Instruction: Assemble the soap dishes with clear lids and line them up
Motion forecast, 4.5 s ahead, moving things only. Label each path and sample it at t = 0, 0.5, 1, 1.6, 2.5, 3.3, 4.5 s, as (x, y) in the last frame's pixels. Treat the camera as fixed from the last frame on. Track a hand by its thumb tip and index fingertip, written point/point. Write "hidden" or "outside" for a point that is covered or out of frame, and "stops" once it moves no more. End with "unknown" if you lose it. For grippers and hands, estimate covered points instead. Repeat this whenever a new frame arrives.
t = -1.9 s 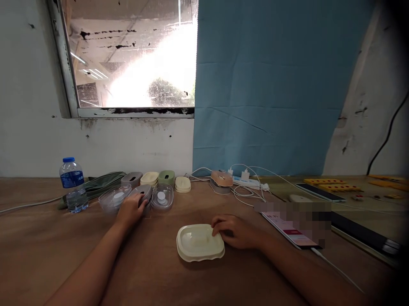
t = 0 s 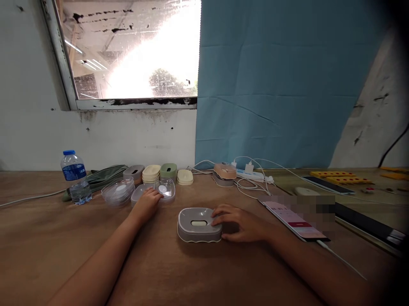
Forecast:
gray slotted soap dish insert: (199, 224) (199, 225) (199, 225) (200, 226) (206, 181) stops
clear soap dish lid: (165, 189) (179, 181) (198, 203) (200, 219) (206, 177) stops
cream soap dish base: (185, 176) (185, 176) (185, 176) (185, 176) (185, 176) (183, 175) (201, 234)
gray slotted soap dish insert: (141, 193) (141, 193) (141, 193) (141, 193) (141, 193) (141, 193) (193, 205)
left hand: (158, 199)/(165, 199) (164, 187)/(164, 186) (179, 203)/(179, 201) (184, 220)/(182, 212) (175, 215)/(178, 216) (171, 209)/(174, 208) (179, 222)/(185, 214)
right hand: (225, 237)/(212, 226) (219, 233)/(209, 204) (217, 224)/(211, 203) (221, 244)/(210, 216) (204, 189)/(207, 179) (182, 186)/(183, 181) (227, 217)/(220, 196)

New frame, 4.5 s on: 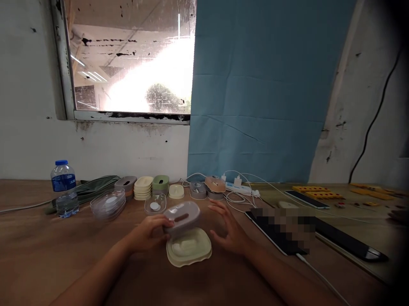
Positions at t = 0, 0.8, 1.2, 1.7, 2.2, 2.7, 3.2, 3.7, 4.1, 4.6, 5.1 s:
cream soap dish base: (189, 247) (191, 258) (193, 257) (193, 257) (193, 257) (192, 257) (194, 259) (190, 247) (190, 195) hidden hidden
gray slotted soap dish insert: (182, 218) (191, 242) (193, 242) (193, 242) (193, 244) (193, 244) (194, 245) (191, 235) (190, 188) (195, 186) (199, 185)
clear soap dish lid: (155, 204) (155, 204) (156, 203) (144, 189) (193, 224) (192, 236) (194, 239) (192, 229) (191, 185) (195, 183) (199, 181)
clear soap dish lid: hidden hidden hidden (156, 206) (156, 206) (156, 206) (156, 206) (156, 206) (156, 206) (155, 207) (139, 207)
left hand: (168, 235)/(174, 227) (171, 240)/(181, 232) (148, 216)/(155, 214) (148, 201)/(142, 199) (174, 230)/(173, 223) (177, 229)/(179, 223) (180, 236)/(183, 225) (156, 209)/(156, 209) unknown
right hand: (214, 230)/(208, 209) (213, 266)/(194, 237) (214, 266)/(196, 233) (210, 255)/(196, 224) (207, 240)/(199, 218) (210, 258)/(197, 225) (216, 266)/(200, 230) (205, 258)/(198, 226) (193, 200)/(197, 185) (187, 186)/(192, 178) (179, 208)/(179, 204)

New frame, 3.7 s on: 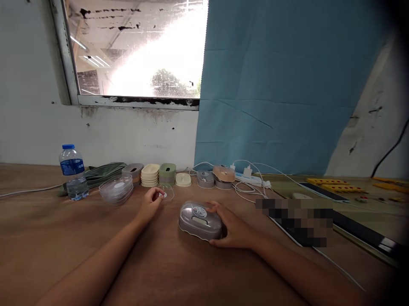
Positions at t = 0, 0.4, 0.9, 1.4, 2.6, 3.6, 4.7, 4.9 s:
cream soap dish base: (199, 234) (198, 183) hidden hidden hidden hidden hidden hidden
gray slotted soap dish insert: (200, 223) (199, 176) (203, 175) (207, 174) stops
clear soap dish lid: (201, 217) (200, 173) (204, 171) (207, 170) stops
cream soap dish base: (183, 179) (183, 179) (183, 179) (183, 187) (198, 234) stops
green slotted soap dish insert: (167, 170) (167, 170) (167, 170) (167, 170) (179, 165) (198, 223) (196, 225) (196, 225)
clear soap dish lid: (166, 193) (166, 193) (162, 194) (147, 193) hidden (147, 193) (196, 209) (195, 215)
right hand: (214, 245)/(208, 214) (201, 188)/(205, 173) (195, 175)/(200, 167) (186, 196)/(186, 192) (228, 229)/(222, 200) (216, 245)/(200, 225) (214, 229)/(204, 212) (212, 237)/(201, 215)

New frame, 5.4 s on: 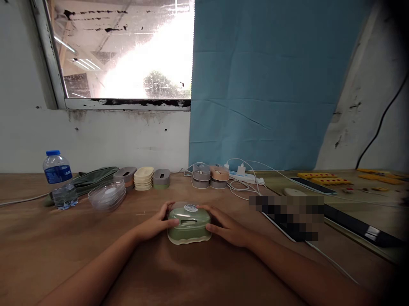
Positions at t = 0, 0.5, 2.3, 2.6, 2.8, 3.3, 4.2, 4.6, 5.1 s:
cream soap dish base: (189, 238) (191, 240) (176, 211) hidden hidden hidden hidden hidden hidden
green slotted soap dish insert: (189, 225) (190, 226) (178, 200) (177, 184) (182, 180) stops
clear soap dish lid: (190, 216) (190, 218) (179, 194) (178, 179) (183, 176) stops
gray slotted soap dish insert: (161, 176) (161, 176) (161, 176) (161, 176) (161, 176) (167, 188) (190, 231) (202, 236) (204, 206)
cream soap dish base: (144, 172) (144, 172) (144, 172) (144, 172) (144, 172) (144, 172) (146, 172) (153, 166) (188, 227)
left hand: (177, 219)/(177, 201) (177, 243)/(177, 201) (164, 204)/(157, 199) unknown
right hand: (207, 225)/(197, 207) (209, 231)/(198, 211) (177, 215)/(176, 197) (178, 191)/(175, 181) (183, 184)/(180, 178) unknown

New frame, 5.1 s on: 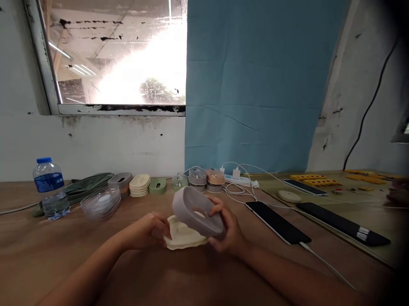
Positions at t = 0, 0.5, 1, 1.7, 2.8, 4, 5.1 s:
gray slotted soap dish insert: (199, 212) (190, 228) (189, 234) (187, 237) (186, 237) (194, 241) (188, 240)
cream soap dish base: (184, 234) (186, 246) (188, 249) (187, 252) (186, 251) hidden (188, 254)
clear soap dish lid: (101, 202) (101, 202) (101, 202) (101, 202) (122, 186) (192, 222) (188, 232)
left hand: (169, 245)/(173, 241) (165, 251)/(169, 208) (166, 254)/(176, 226) (168, 252)/(176, 231) (122, 186)/(117, 184) (189, 251)/(186, 220) (171, 223)/(175, 212)
right hand: (209, 239)/(213, 217) (204, 243)/(199, 223) (207, 259)/(192, 228) (208, 268)/(191, 230) (206, 265)/(191, 228) (195, 258)/(198, 208) (209, 262)/(191, 222)

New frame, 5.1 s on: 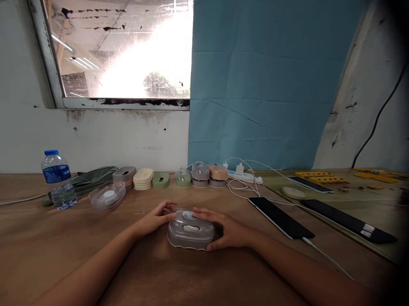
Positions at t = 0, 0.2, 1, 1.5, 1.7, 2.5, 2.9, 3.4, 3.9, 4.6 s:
gray slotted soap dish insert: (191, 232) (192, 232) (191, 235) (185, 228) (172, 202) (184, 173) stops
cream soap dish base: (190, 245) (191, 245) (189, 248) (182, 239) (169, 210) hidden hidden hidden hidden hidden
clear soap dish lid: (191, 224) (191, 224) (191, 227) (186, 221) (173, 197) (184, 169) stops
green slotted soap dish insert: (161, 179) (161, 179) (161, 179) (161, 179) (161, 179) (158, 180) (159, 182) (186, 208) (202, 203) (214, 182)
cream soap dish base: (143, 175) (143, 175) (143, 175) (143, 175) (143, 175) (143, 175) (143, 175) (143, 175) (144, 174) (188, 209)
left hand: (174, 215)/(178, 205) (175, 218)/(180, 209) (174, 221)/(182, 210) (160, 200)/(159, 197) (148, 197)/(147, 194) (145, 198)/(145, 195) (142, 197)/(141, 194) (147, 196)/(150, 190) (146, 187)/(152, 183) (177, 222)/(180, 228)
right hand: (211, 253)/(194, 215) (210, 254)/(193, 216) (213, 261)/(193, 221) (200, 253)/(188, 215) (180, 218)/(175, 192) (165, 183)/(163, 174) (161, 191)/(160, 187) (204, 225)/(195, 223) (214, 219)/(208, 215) (223, 201)/(219, 197)

